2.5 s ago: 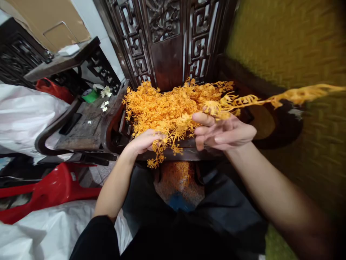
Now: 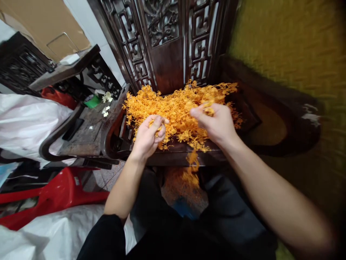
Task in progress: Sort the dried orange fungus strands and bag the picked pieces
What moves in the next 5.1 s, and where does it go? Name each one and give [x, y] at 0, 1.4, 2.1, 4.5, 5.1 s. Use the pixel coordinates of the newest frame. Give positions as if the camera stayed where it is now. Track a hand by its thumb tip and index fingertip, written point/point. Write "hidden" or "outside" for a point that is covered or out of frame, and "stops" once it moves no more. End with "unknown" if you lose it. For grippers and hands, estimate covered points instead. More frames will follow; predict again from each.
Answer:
orange branching strand: [196, 137] [188, 146] [192, 150] hidden [181, 133]
left hand: [164, 116]/[161, 122] [173, 114]/[174, 123] [177, 115]/[168, 131] [164, 137]/[160, 140] [176, 142]/[173, 132]
right hand: [188, 114]/[191, 117] [168, 135]/[172, 142] [175, 138]/[182, 148] [164, 201]/[164, 199] [173, 108]/[170, 110]

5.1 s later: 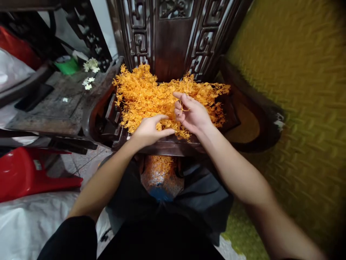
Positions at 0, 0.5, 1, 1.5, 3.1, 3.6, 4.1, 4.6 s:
orange branching strand: [181, 121] [177, 126] [170, 106] [189, 123] [188, 123] [174, 120] [187, 120] [188, 121]
left hand: [173, 130]/[170, 120] [171, 114]/[166, 118] [166, 116]/[164, 115] [157, 94]/[154, 112] [143, 96]/[140, 87] [160, 109]/[160, 102] [161, 107]/[160, 100] unknown
right hand: [181, 93]/[174, 95] [174, 115]/[173, 115] [174, 119]/[174, 109] [190, 97]/[179, 99] [185, 105]/[182, 106] [185, 111]/[181, 104] [191, 105]/[198, 113] [185, 110]/[194, 111]

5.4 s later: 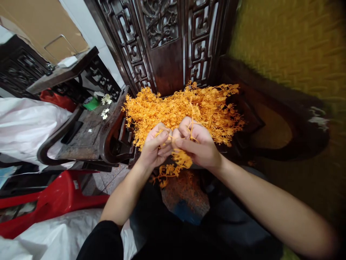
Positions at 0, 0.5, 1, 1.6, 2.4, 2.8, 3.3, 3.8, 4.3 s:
orange branching strand: [177, 157] [174, 143] [180, 140] [179, 143] [181, 145] [181, 146] [174, 154] [196, 134] [180, 140]
left hand: [168, 131]/[165, 135] [153, 118]/[159, 127] [178, 134]/[174, 122] [177, 131]/[174, 118] [169, 122]/[165, 130] [172, 122]/[166, 131] [161, 114]/[166, 123] [154, 118]/[154, 113] [172, 132]/[170, 135]
right hand: [175, 141]/[187, 136] [179, 128]/[185, 124] [175, 131]/[177, 123] [174, 133]/[174, 127] [169, 134]/[172, 127] [167, 141]/[170, 132] [184, 130]/[190, 128] [188, 116]/[195, 111] [177, 127]/[183, 107]

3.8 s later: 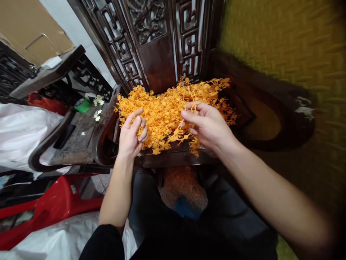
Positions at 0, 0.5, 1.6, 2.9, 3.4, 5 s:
orange branching strand: [187, 131] [172, 138] [164, 140] [176, 154] [197, 153] hidden
left hand: [144, 118]/[144, 112] [164, 130]/[163, 134] unknown
right hand: [177, 113]/[185, 108] [167, 125]/[174, 104] [164, 141]/[163, 145] [169, 120]/[173, 127] [187, 111]/[190, 116] unknown

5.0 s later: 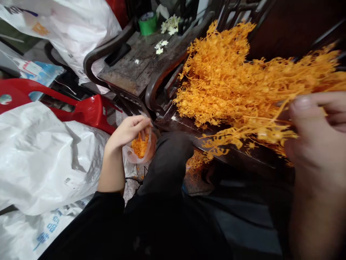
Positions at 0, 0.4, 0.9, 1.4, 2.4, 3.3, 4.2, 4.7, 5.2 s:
orange branching strand: hidden [320, 107] [307, 92] [260, 109] [266, 114] [258, 119] [299, 107] [338, 132] [313, 132]
left hand: [152, 120]/[151, 127] [296, 122]/[288, 114] [295, 85]/[294, 73] [268, 105]/[268, 93] [272, 91]/[267, 100] [248, 103]/[233, 115] [282, 104]/[264, 117] [281, 77]/[283, 84] [322, 108]/[283, 118]

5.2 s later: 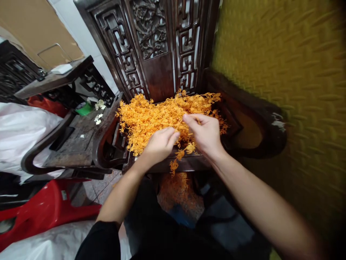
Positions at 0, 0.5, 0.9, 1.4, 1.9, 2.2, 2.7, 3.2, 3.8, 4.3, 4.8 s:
orange branching strand: [184, 144] [191, 148] [174, 152] [197, 142] [180, 124] [157, 130] [157, 128] [164, 135] [168, 128] [169, 132] [180, 122]
left hand: [179, 131]/[173, 141] [155, 120]/[161, 119] [155, 119]/[148, 131] [175, 135]/[173, 130] [181, 134]/[180, 136] [154, 120]/[154, 127] [157, 123]/[159, 131] [161, 124]/[160, 133] [168, 132]/[158, 144] [172, 139]/[164, 146] [147, 122]/[152, 113]
right hand: [179, 119]/[181, 126] [181, 123]/[185, 128] [171, 139]/[177, 145] [200, 97]/[196, 110] [188, 111]/[184, 117] [172, 127]/[179, 127] [167, 133]/[163, 128] [164, 133]/[166, 130] [166, 133]/[169, 130] [167, 125]/[168, 134] [178, 120]/[178, 121]

